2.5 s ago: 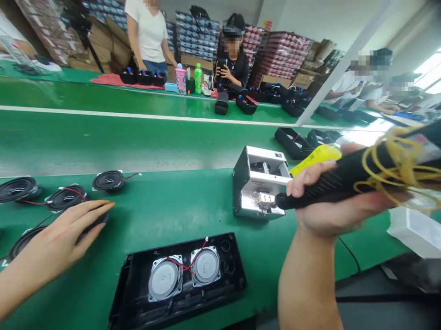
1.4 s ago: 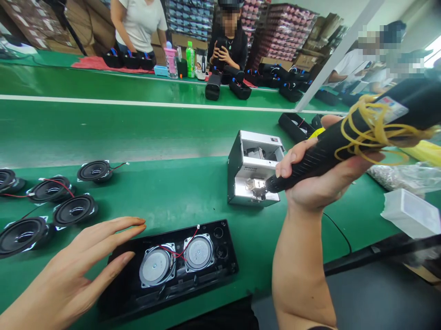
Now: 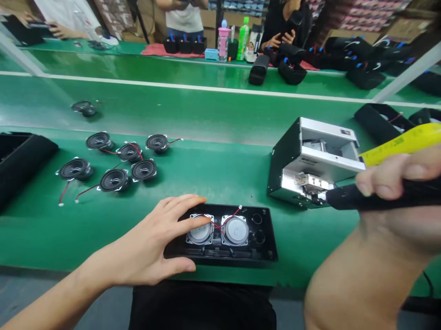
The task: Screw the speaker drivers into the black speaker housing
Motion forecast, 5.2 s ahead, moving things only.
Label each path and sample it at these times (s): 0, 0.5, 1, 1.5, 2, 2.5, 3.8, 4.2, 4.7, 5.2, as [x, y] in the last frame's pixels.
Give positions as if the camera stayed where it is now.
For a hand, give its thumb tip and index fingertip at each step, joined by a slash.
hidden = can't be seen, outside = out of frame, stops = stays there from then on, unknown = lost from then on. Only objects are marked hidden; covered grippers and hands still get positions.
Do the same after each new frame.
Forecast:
black electric screwdriver with yellow rubber bands: [439, 137] [300, 150] [236, 133] [227, 143] [223, 146] [216, 142] hidden outside outside [239, 146]
left hand: [193, 261]/[209, 221] [192, 264]/[204, 229] [189, 240]/[201, 216] [200, 241]/[203, 218] [201, 241]/[204, 218] [200, 241]/[204, 217] [198, 235]/[204, 217] [196, 232]/[204, 216] [183, 252]/[194, 218] [185, 258]/[197, 233]

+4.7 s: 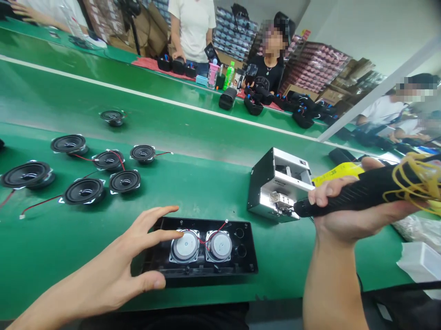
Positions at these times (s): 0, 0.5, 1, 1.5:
black electric screwdriver with yellow rubber bands: [379, 187] [251, 177] [179, 163] [172, 169]
left hand: [165, 274]/[181, 234] [166, 280]/[183, 250] [172, 280]/[184, 248] [173, 281]/[183, 250]

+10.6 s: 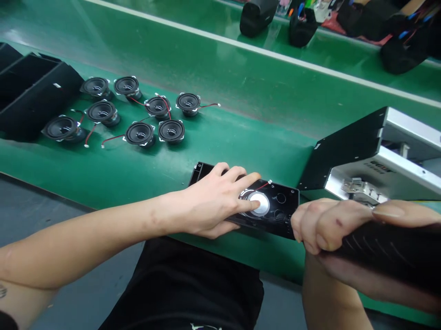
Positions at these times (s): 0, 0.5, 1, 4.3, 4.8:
left hand: [236, 223]/[257, 206] [235, 222]/[256, 206] [228, 217]/[255, 201] [232, 222]/[251, 202] [227, 219]/[251, 203]

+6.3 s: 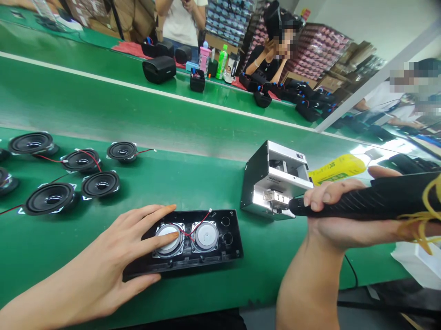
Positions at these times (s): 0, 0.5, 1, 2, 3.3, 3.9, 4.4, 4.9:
black electric screwdriver with yellow rubber bands: [386, 199] [315, 220] [209, 250] [188, 246] [396, 215] [393, 188] [316, 212] [149, 263]
left hand: [154, 261]/[179, 235] [154, 269]/[178, 237] [157, 273]/[177, 239] [158, 274]/[176, 241] [144, 266]/[165, 239] [145, 265]/[166, 238] [146, 273]/[165, 241] [149, 281]/[163, 244]

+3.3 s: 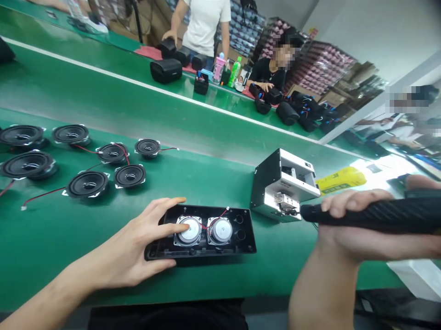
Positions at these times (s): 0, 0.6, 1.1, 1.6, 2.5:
black electric screwdriver with yellow rubber bands: [393, 214] [392, 194] [333, 205] [229, 223] [208, 207]
left hand: [168, 250]/[188, 228] [169, 249]/[189, 227] [170, 257]/[188, 229] [174, 263]/[187, 232] [177, 264]/[186, 234]
right hand: outside/[405, 171] outside/[366, 171] unknown

